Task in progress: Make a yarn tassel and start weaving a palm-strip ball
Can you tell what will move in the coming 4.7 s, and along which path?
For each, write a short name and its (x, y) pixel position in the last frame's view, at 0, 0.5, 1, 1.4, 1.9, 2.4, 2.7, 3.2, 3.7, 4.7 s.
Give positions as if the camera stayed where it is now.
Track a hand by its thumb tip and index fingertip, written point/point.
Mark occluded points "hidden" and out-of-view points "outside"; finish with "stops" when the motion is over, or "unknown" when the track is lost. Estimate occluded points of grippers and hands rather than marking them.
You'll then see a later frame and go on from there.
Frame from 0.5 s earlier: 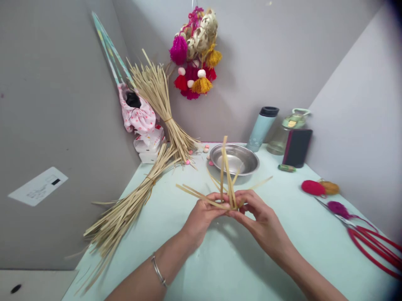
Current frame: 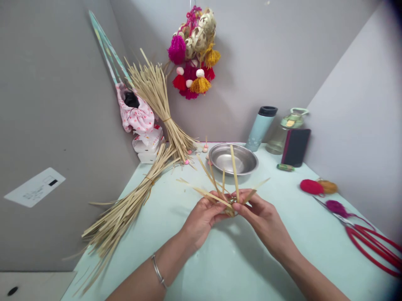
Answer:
partly woven palm-strip ball: (231, 207) (231, 207) (227, 206) (223, 199) (229, 203) (227, 199) (227, 199) (224, 202) stops
left hand: (229, 203)/(227, 203) (229, 204)/(230, 203) (229, 202)/(229, 190) (218, 193)/(208, 173) (222, 197)/(204, 175) (224, 202)/(222, 192) (226, 204)/(226, 198) (220, 198)/(216, 197) (218, 196)/(215, 195) (222, 202)/(218, 201)
right hand: (234, 203)/(235, 206) (237, 200)/(239, 207) (230, 206)/(234, 210) (233, 201)/(231, 194) (235, 199)/(235, 195) (233, 202)/(237, 198) (231, 205)/(235, 199) (229, 209)/(228, 204) (227, 208)/(231, 193) (226, 209)/(228, 203)

